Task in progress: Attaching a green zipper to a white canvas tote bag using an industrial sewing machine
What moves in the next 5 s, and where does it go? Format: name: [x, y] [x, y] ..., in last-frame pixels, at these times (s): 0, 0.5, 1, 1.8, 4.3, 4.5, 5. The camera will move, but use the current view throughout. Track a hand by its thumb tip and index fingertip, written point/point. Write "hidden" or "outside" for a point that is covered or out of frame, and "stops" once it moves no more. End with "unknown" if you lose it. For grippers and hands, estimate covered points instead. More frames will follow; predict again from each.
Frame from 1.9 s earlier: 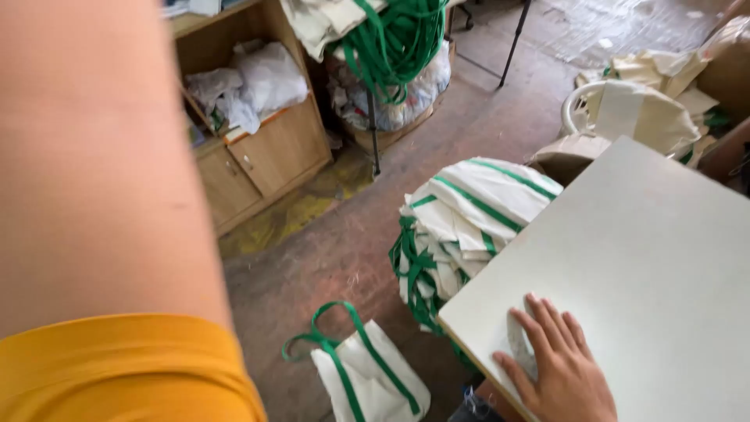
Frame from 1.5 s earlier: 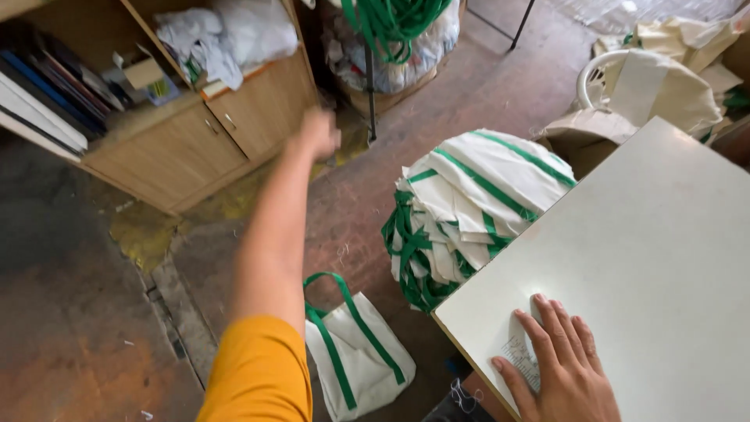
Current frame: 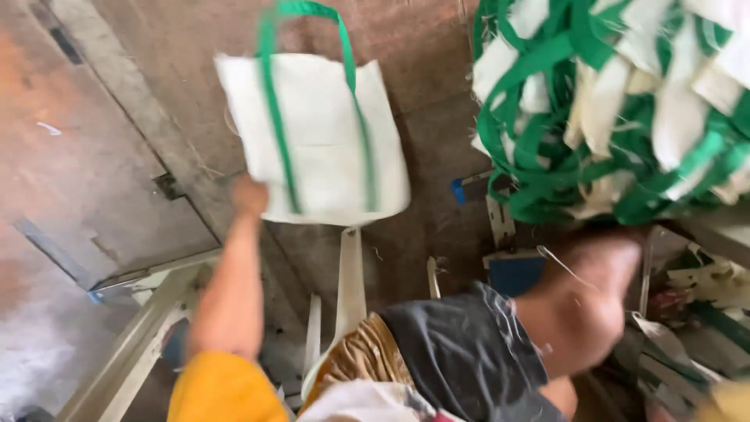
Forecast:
white canvas tote bag with green handles: [319, 138] outside hidden outside hidden outside outside
left hand: [267, 179]/[260, 176] [97, 362]/[113, 321] unknown

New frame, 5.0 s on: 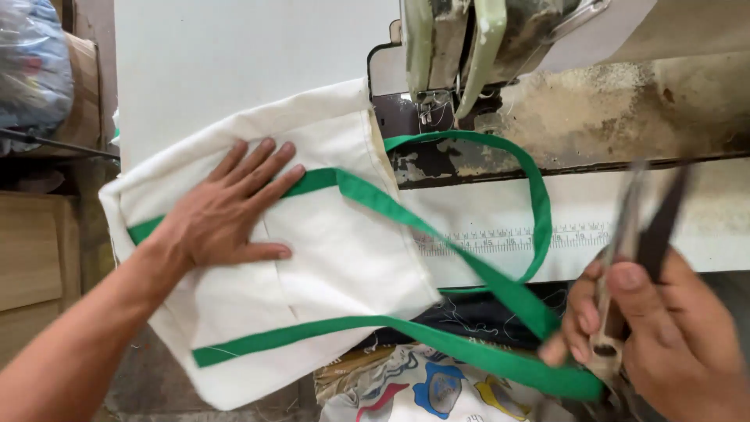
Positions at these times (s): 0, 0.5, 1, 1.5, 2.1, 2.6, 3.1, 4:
white canvas tote bag with green handles: [272, 240] [235, 226] [228, 255] [221, 246] [231, 247] [232, 228] [220, 228] [319, 195]
large metal scissors: [619, 305] [637, 282] [561, 246] [638, 196] [690, 162] [646, 145] stops
left hand: [289, 254]/[302, 165] [403, 301]/[407, 230] [431, 345]/[409, 310] [301, 266]/[304, 258] [329, 266]/[311, 226] [325, 222]/[323, 222] [240, 228]/[262, 189] [380, 124]/[379, 92]
right hand: [616, 267]/[588, 277] outside [703, 247]/[687, 190] unknown

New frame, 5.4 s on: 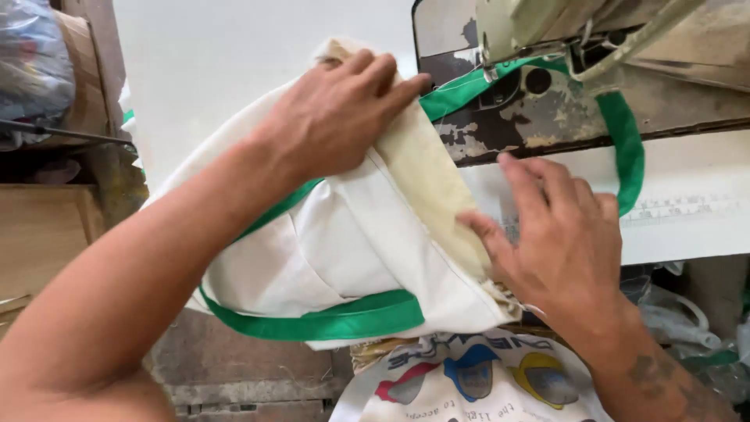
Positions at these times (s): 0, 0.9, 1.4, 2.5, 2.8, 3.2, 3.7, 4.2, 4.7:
white canvas tote bag with green handles: [334, 217] [303, 220] [311, 215] [296, 221] [280, 229] [273, 228] [254, 223] [254, 237] [264, 230]
left hand: [385, 117]/[418, 63] [354, 105]/[352, 99] [384, 93]/[367, 97] [362, 120]/[354, 134] [342, 134]/[333, 131] [349, 108]/[329, 125] [371, 194]/[331, 122] [300, 196]/[297, 143] [365, 195]/[329, 130]
right hand: [455, 229]/[497, 162] [419, 260]/[414, 215] [436, 246]/[419, 209] [401, 253]/[403, 238] [389, 250]/[379, 242] [384, 257]/[381, 247] [393, 261]/[388, 252] [373, 228]/[352, 178] [376, 225]/[356, 174]

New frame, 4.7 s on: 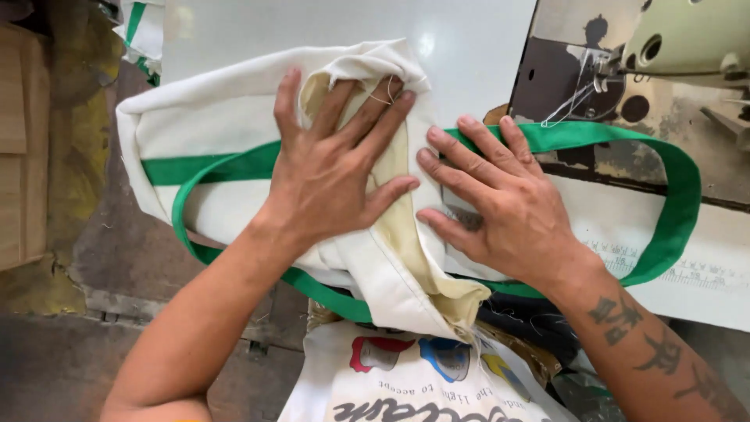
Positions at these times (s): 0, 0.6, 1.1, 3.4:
white canvas tote bag with green handles: [299, 182] [398, 162] [404, 143] [394, 43]
left hand: [423, 181]/[411, 97] [560, 140]/[599, 38] [566, 172]/[602, 63] outside
right hand: [418, 215]/[421, 155] [546, 180]/[579, 115] [565, 172]/[616, 101] outside

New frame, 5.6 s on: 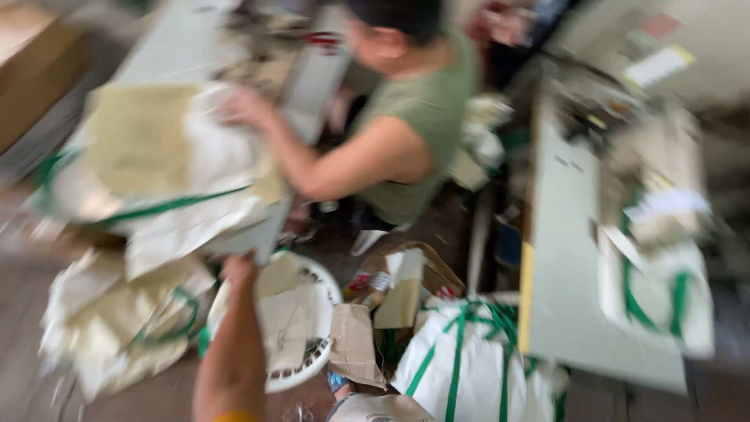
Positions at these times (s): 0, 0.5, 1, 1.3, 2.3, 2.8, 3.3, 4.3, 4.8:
large metal scissors: hidden hidden [551, 144] [551, 144] hidden hidden hidden hidden [663, 159]
left hand: [255, 259]/[247, 261] [306, 338]/[299, 316] unknown

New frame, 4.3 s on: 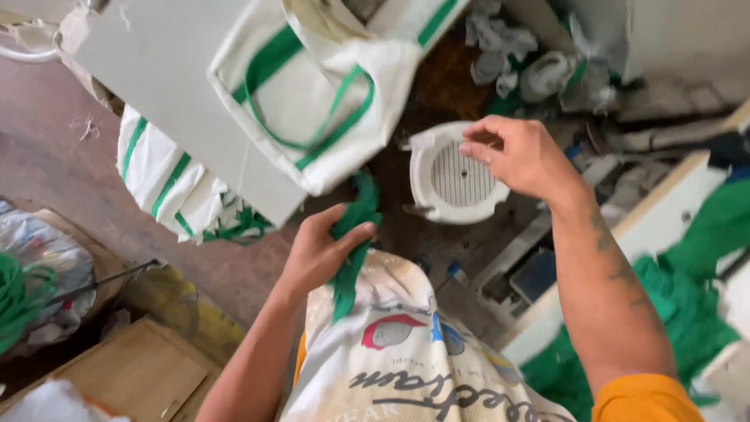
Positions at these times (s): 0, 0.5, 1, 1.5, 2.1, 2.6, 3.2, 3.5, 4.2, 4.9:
large metal scissors: hidden outside outside [563, 143] [575, 166] [603, 189] [596, 194] [596, 197] outside hidden
green zipper: [355, 240] [276, 89] [334, 104] [461, 129] [473, 159] [492, 163] [494, 183] [496, 185] [412, 181] [318, 167]
left hand: [382, 228]/[366, 234] [275, 70]/[287, 77] [333, 80]/[345, 88] [481, 122]/[452, 146] [499, 153]/[465, 170] [504, 167]/[505, 164] [512, 174]/[511, 172] [515, 174]/[513, 173] [422, 187]/[410, 180] [308, 169]/[313, 172]
right hand: [466, 147]/[463, 136] outside outside [532, 155]/[561, 175] [551, 184]/[585, 205] [573, 183]/[597, 212] [563, 198]/[590, 228] [564, 200]/[591, 232] [560, 21]/[555, 25] outside

